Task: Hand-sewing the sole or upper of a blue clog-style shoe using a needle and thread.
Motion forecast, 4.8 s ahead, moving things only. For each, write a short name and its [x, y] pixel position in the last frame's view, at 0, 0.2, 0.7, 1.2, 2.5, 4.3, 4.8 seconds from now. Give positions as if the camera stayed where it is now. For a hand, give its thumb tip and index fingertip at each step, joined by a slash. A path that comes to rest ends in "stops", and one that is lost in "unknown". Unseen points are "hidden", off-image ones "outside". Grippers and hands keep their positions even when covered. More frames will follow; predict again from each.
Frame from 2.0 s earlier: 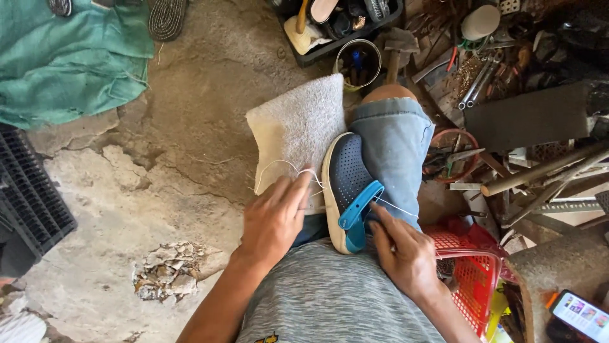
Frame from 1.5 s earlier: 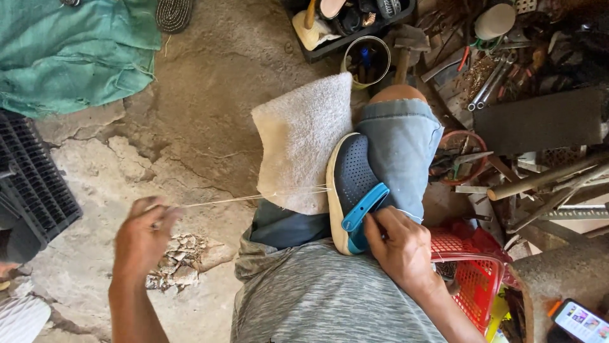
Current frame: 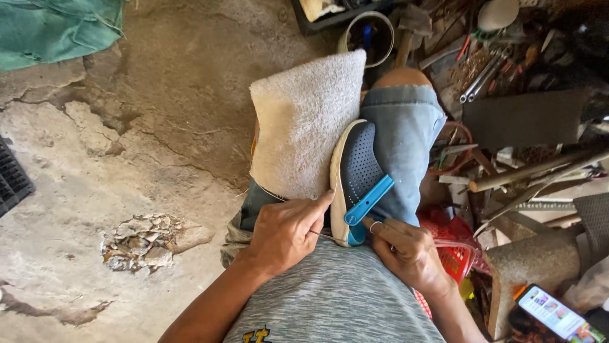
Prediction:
navy clog with blue strap: [357, 183] [353, 180] [354, 179] [358, 178] [358, 173] [356, 182] [360, 168]
sewing awl needle: [319, 233] [318, 232] [321, 194] [333, 197] [332, 187] hidden hidden
white sewing thread: [376, 225] [376, 229] [325, 184] [325, 184] [325, 184] hidden [408, 164]
left hand: [317, 211]/[332, 191] [318, 207]/[330, 190] [304, 225]/[314, 196] [308, 224]/[327, 201] [306, 217]/[325, 191] [326, 188]/[327, 182] [322, 184]/[322, 184]
right hand: [373, 232]/[363, 222] [375, 240]/[363, 225] [338, 211]/[356, 216] [350, 207]/[358, 209] [345, 205]/[359, 213] unknown

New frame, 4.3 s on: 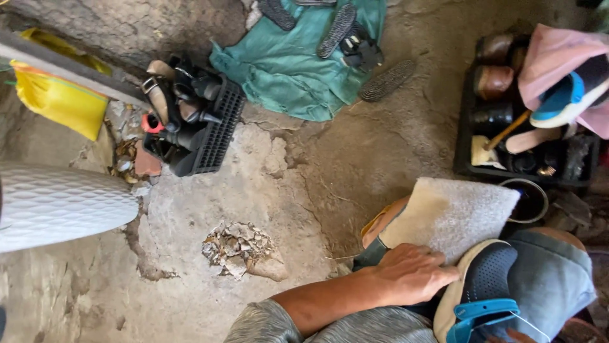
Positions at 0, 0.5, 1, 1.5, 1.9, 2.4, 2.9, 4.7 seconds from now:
navy clog with blue strap: [479, 293] [477, 293] [474, 294] [475, 289] [473, 287] [471, 283] [465, 282] hidden
white sewing thread: hidden [529, 328] [526, 331] [522, 330] outside [505, 339] [508, 342] outside
left hand: [446, 281]/[447, 278] [443, 276]/[442, 277] [440, 280]/[447, 278] [431, 269]/[441, 272] [432, 268]/[443, 269] [432, 265]/[449, 268] [425, 257]/[432, 257] unknown

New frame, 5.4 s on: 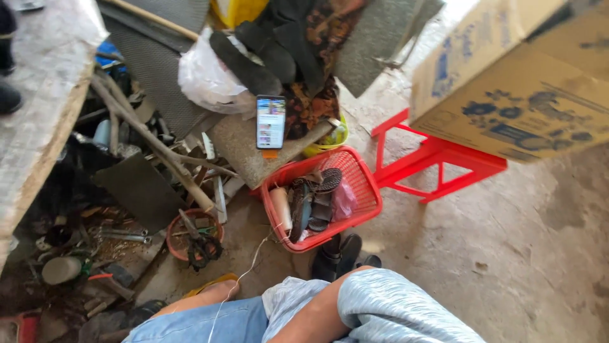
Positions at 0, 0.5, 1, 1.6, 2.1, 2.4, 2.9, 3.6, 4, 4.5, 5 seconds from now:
white sewing thread: [233, 288] [233, 288] [233, 288] [233, 288] [233, 288] [233, 288] [238, 314] outside [218, 325] [225, 322] [217, 308]

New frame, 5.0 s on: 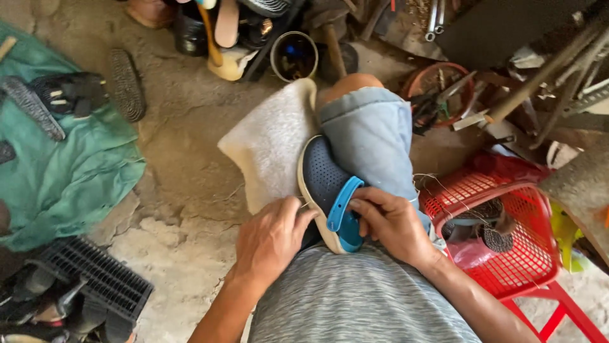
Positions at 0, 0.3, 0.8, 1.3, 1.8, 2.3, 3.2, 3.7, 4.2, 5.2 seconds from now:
navy clog with blue strap: [328, 193] [329, 194] [329, 197] [316, 200] [315, 202] [323, 201] [324, 196] stops
sewing awl needle: [304, 206] [238, 238] [279, 230] [293, 221] [281, 236] [264, 211] [297, 256] hidden hidden [271, 230]
white sewing thread: [416, 198] [280, 216] [302, 210] [295, 216] [286, 223] [286, 212] [275, 211] [278, 204] [304, 231] [293, 204]
left hand: [314, 214]/[294, 216] [262, 244]/[230, 225] [295, 242]/[276, 244] [297, 233]/[293, 220] [281, 253]/[279, 266] [262, 218]/[256, 207] [313, 260]/[334, 255] [285, 224]/[281, 210] [310, 259]/[305, 254] [284, 205]/[278, 195]
right hand: [355, 203]/[347, 203] [356, 215]/[351, 214] [419, 225]/[412, 208] [308, 236]/[298, 201] [311, 236]/[303, 192] [347, 224]/[347, 208] [299, 288]/[312, 279] [356, 219]/[351, 200] [347, 213]/[360, 226] [371, 224]/[371, 210]

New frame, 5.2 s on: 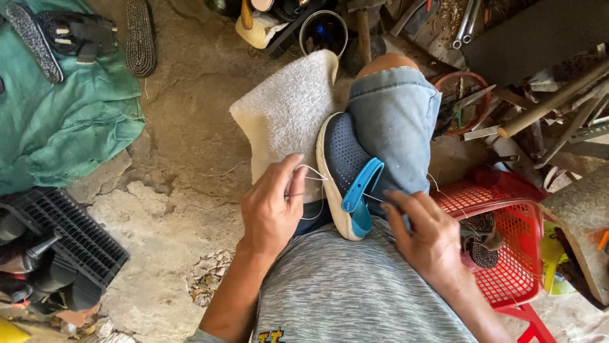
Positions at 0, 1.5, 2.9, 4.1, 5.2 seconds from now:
sewing awl needle: [288, 196] [310, 200] hidden [331, 239] [318, 189]
white sewing thread: [314, 173] [313, 189] [278, 182] [277, 192] [312, 184]
left hand: [305, 173]/[301, 161] [322, 204]/[318, 204] [131, 212]/[117, 205] [324, 206]/[327, 188] [296, 218]/[312, 189]
right hand: [386, 208]/[388, 194] [358, 200]/[364, 199] [364, 204]/[374, 214] [370, 220]/[357, 208] [343, 205]/[342, 197]

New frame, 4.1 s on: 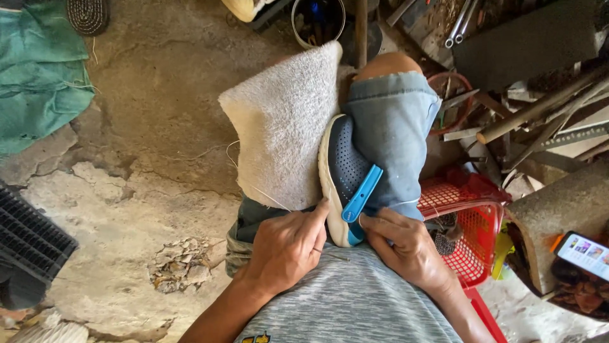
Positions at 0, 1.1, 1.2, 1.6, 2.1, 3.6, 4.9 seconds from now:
sewing awl needle: [331, 254] [321, 202] [322, 201] [322, 200] [326, 190] [319, 197] [319, 194]
white sewing thread: [271, 198] [310, 193] [310, 193] [310, 193] [310, 193] [370, 230] [317, 185]
left hand: [323, 218]/[328, 200] [294, 232]/[315, 202] [294, 232]/[315, 201] [296, 233]/[316, 201] [304, 223]/[323, 191] [298, 210]/[317, 197] [305, 203]/[321, 195]
right hand: [368, 232]/[355, 219] [343, 218]/[342, 209] [343, 217]/[342, 207] [342, 218]/[342, 210] [339, 215]/[338, 210] [385, 234]/[376, 235] [362, 206]/[352, 200]

